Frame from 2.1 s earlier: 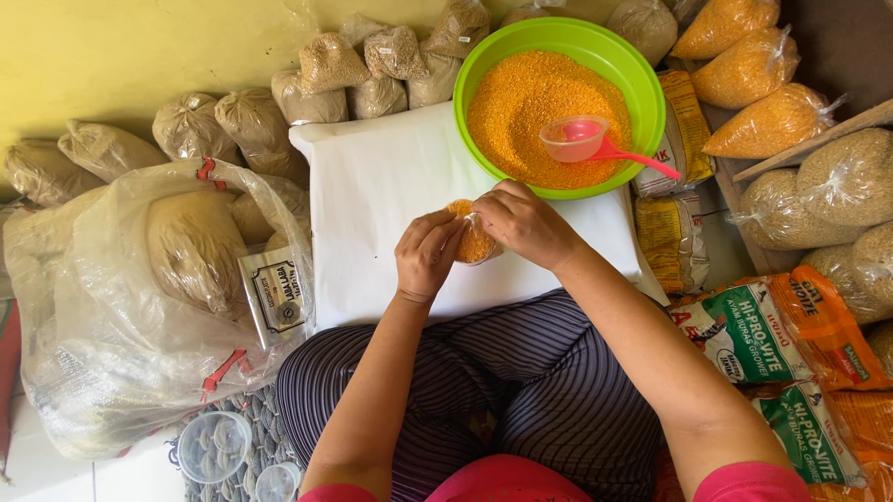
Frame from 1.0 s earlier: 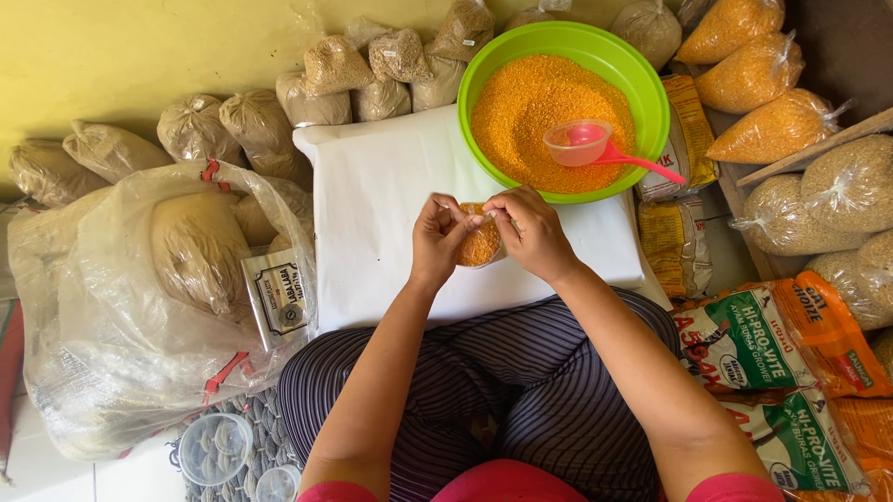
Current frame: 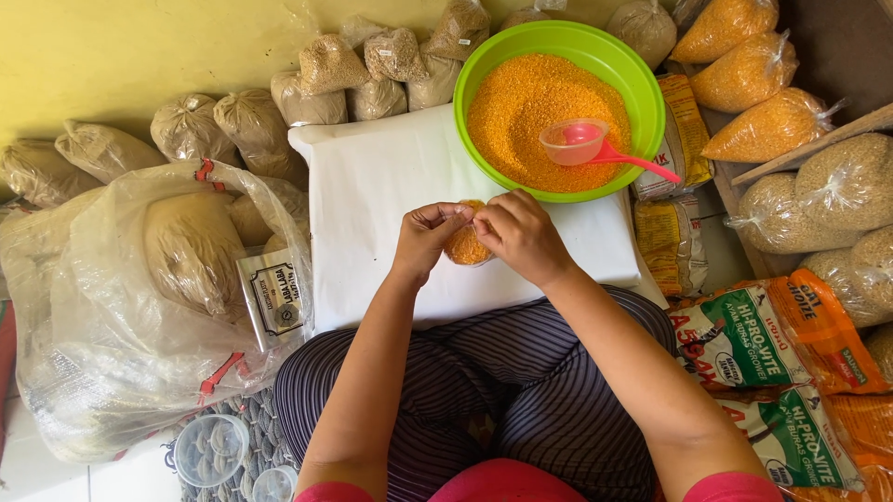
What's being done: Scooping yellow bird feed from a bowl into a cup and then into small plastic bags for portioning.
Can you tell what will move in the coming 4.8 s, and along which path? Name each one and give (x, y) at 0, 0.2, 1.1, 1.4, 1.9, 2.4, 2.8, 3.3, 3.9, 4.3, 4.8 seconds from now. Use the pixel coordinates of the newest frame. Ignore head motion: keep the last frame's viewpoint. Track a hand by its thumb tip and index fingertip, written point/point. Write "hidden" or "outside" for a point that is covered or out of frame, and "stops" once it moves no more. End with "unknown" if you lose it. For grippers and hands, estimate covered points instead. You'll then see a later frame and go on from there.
small knotted bag of yellow feed: (467, 238) (466, 239) (470, 236) (469, 236) (469, 236) (467, 232) (409, 214) (367, 199) stops
left hand: (474, 215)/(470, 213) (475, 223)/(470, 215) (463, 218)/(464, 221) (463, 220)/(465, 227) (458, 226)/(458, 235) (481, 261)/(443, 192) (429, 213)/(387, 181) (374, 180)/(325, 178) (324, 233)/(290, 209) (286, 299)/(244, 281) (283, 310)/(267, 297)
right hand: (479, 216)/(480, 217) (480, 227)/(476, 227) (472, 220)/(470, 218) (479, 214)/(459, 213) (480, 205)/(475, 207) (465, 261)/(489, 200) (439, 231)/(445, 194) (428, 307)/(420, 285) (423, 296)/(417, 275) (353, 291)/(338, 273) (298, 259)/(282, 269)

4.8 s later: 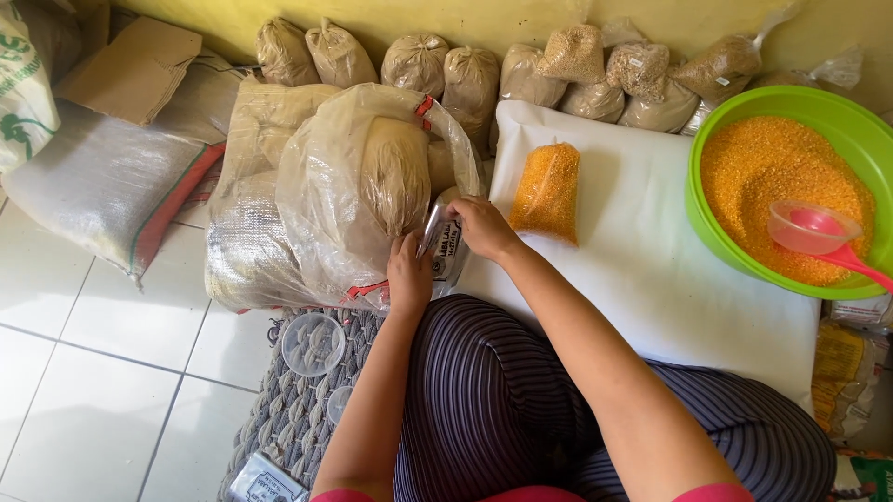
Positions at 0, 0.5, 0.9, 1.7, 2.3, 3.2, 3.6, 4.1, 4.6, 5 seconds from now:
labelled pack of plastic bags: (444, 240) (436, 254) (434, 264) (432, 277) (444, 244) stops
small open clear plastic bag: hidden hidden hidden (495, 226) (610, 291) (649, 310) (665, 313) (653, 313) (667, 314) (653, 322)
left hand: (430, 252)/(423, 235) (425, 257)/(417, 238) (431, 246)/(433, 232) (434, 233)/(427, 220) (569, 219)/(572, 216) (685, 254)/(672, 283) (668, 249)/(663, 285) (658, 253)/(660, 270) (677, 275)/(652, 295) (665, 255)/(644, 281)
right hand: (466, 214)/(447, 217) (446, 228)/(446, 226) (446, 232)/(439, 228) (560, 172)/(554, 173) (647, 297)/(655, 263) (678, 278)/(675, 285) (707, 261)/(695, 287) (687, 282)/(671, 307) (753, 271)/(727, 292) (689, 316)/(680, 328)

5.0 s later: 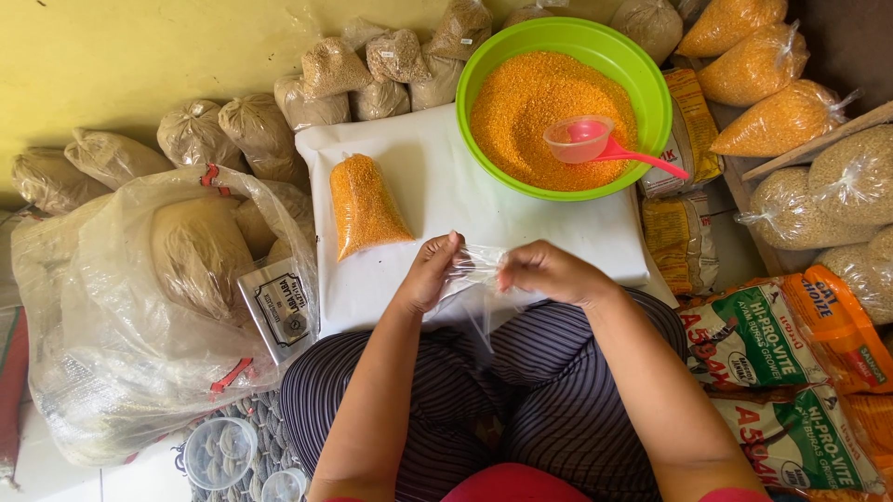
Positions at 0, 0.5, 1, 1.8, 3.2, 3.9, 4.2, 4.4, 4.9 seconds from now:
small open clear plastic bag: (476, 293) (479, 304) (490, 289) (476, 249) (435, 222) stops
clear plastic cup: (578, 138) (578, 138) (578, 138) (578, 138) (570, 135) (541, 134) (539, 144) (480, 221) (477, 215)
pink plastic scoop: (613, 148) (613, 148) (613, 148) (613, 148) (613, 148) (613, 148) (613, 148) (613, 148) (593, 144)
left hand: (456, 231)/(454, 261) (452, 238)/(457, 269) (475, 256)/(469, 257) (479, 271)/(497, 232) (438, 259)/(447, 230) (389, 250)/(399, 239) (397, 225)/(409, 220) (458, 223)/(444, 193) (462, 232)/(453, 203)
right hand: (497, 274)/(496, 288) (504, 269)/(503, 288) (494, 283)/(502, 282) (489, 272)/(483, 214) (575, 158)/(582, 162) (569, 151)/(558, 160) (563, 167)/(559, 177) (507, 255)/(500, 251) (610, 147)/(615, 151)

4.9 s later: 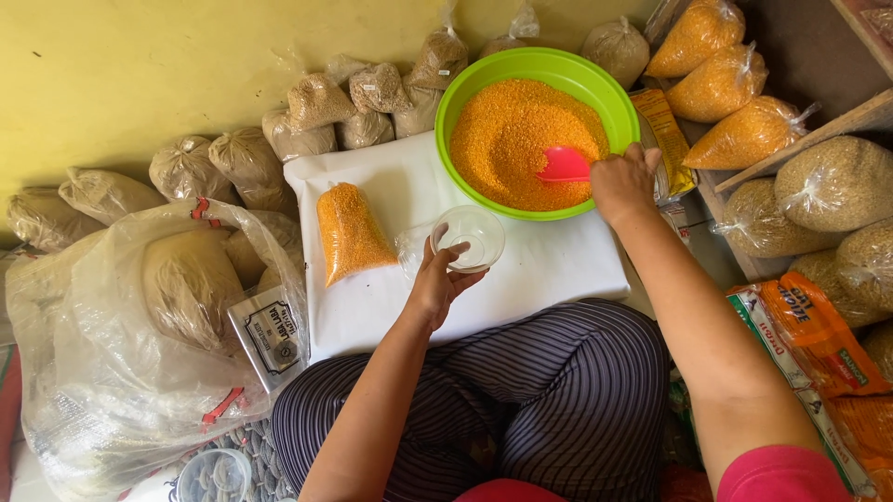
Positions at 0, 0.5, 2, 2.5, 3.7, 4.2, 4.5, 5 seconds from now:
clear plastic cup: (467, 238) (463, 224) (503, 160) (496, 163) (499, 160) (496, 162) (511, 161) (498, 159)
pink plastic scoop: (578, 166) (578, 165) (578, 133) (557, 175) (567, 164) (578, 168) (576, 144) (581, 146)
left hand: (453, 256)/(444, 227) (438, 225)/(433, 210) (475, 164)/(466, 155) (470, 170)/(459, 159) (472, 165)/(463, 155) (472, 167)/(461, 150) (485, 166)/(474, 150) (469, 162)/(461, 145)
right hand: (593, 169)/(599, 173) (606, 164)/(606, 188) (603, 158)/(597, 137) (578, 180)/(569, 185) (586, 177)/(585, 178) (611, 173)/(604, 174) (608, 155)/(597, 149) (604, 165)/(601, 150)

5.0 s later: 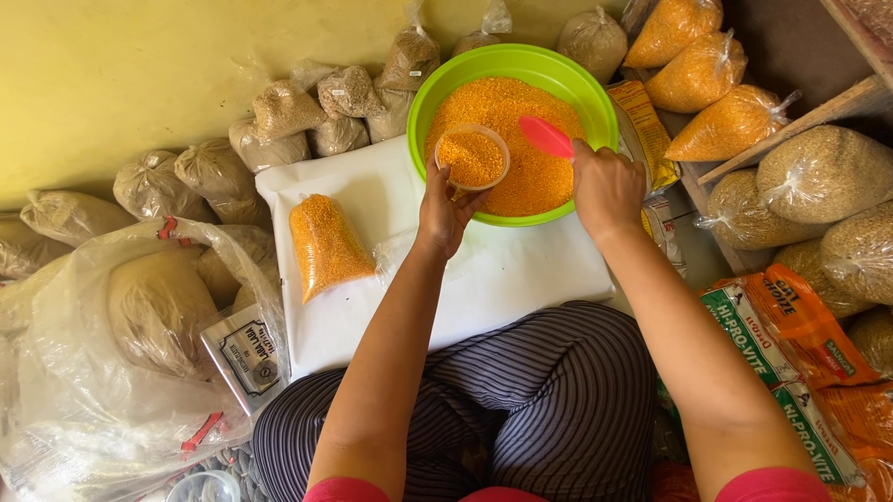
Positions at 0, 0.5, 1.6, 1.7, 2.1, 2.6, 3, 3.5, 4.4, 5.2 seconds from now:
small open clear plastic bag: (395, 254) (395, 254) (417, 287) (415, 287) (417, 288) (435, 261) (433, 262) (431, 260) (422, 217) (422, 217)
clear plastic cup: (472, 158) (474, 167) (462, 244) (467, 244) (463, 240) (458, 208) (443, 191) (419, 171) (493, 213) (505, 252)
pink plastic scoop: (555, 142) (554, 175) (554, 175) (554, 175) (554, 175) (554, 175) (554, 175) (554, 175) (554, 175) (566, 122)
left hand: (442, 162)/(434, 144) (437, 161)/(441, 148) (401, 250)/(422, 238) (401, 247)/(427, 244) (407, 250)/(426, 213) (448, 241)/(434, 193) (449, 229)/(432, 181) (441, 215)/(416, 183) (478, 216)/(466, 213) (483, 262)/(480, 233)
right hand: (580, 160)/(577, 145) (511, 171)/(497, 166) (494, 239)/(480, 216) (500, 239)/(487, 213) (491, 231)/(483, 203) (462, 191)/(463, 174) (442, 180)/(448, 160) (402, 192)/(423, 158) (538, 197)/(512, 181) (598, 143)/(591, 127)

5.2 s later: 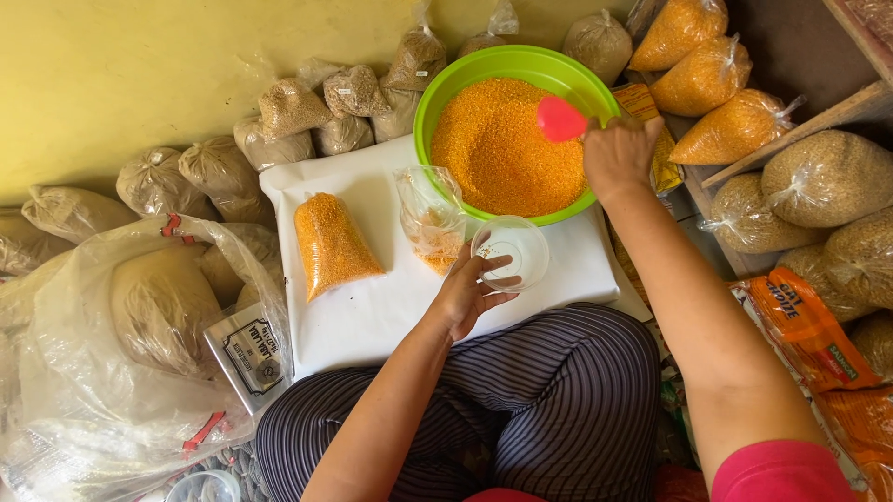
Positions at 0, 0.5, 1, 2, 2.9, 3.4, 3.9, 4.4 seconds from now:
clear plastic cup: (509, 254) (503, 237) (518, 190) (494, 184) (498, 170) (497, 172) (512, 178) (437, 154)
pink plastic scoop: (571, 123) (534, 162) (585, 139) (547, 159) (555, 153) (562, 133) (560, 179) (560, 179)
left hand: (487, 264)/(483, 235) (475, 236)/(479, 222) (487, 182)/(490, 194) (462, 181)/(462, 180) (467, 170)/(470, 169) (463, 172)/(466, 174) (472, 173)/(480, 169) (414, 197)/(413, 200)
right hand: (603, 144)/(596, 128) (567, 165)/(558, 166) (622, 156)/(615, 152) (581, 170)/(576, 179) (587, 169)/(577, 166) (593, 157)/(583, 145) (552, 179)/(540, 157) (476, 150)/(462, 129)

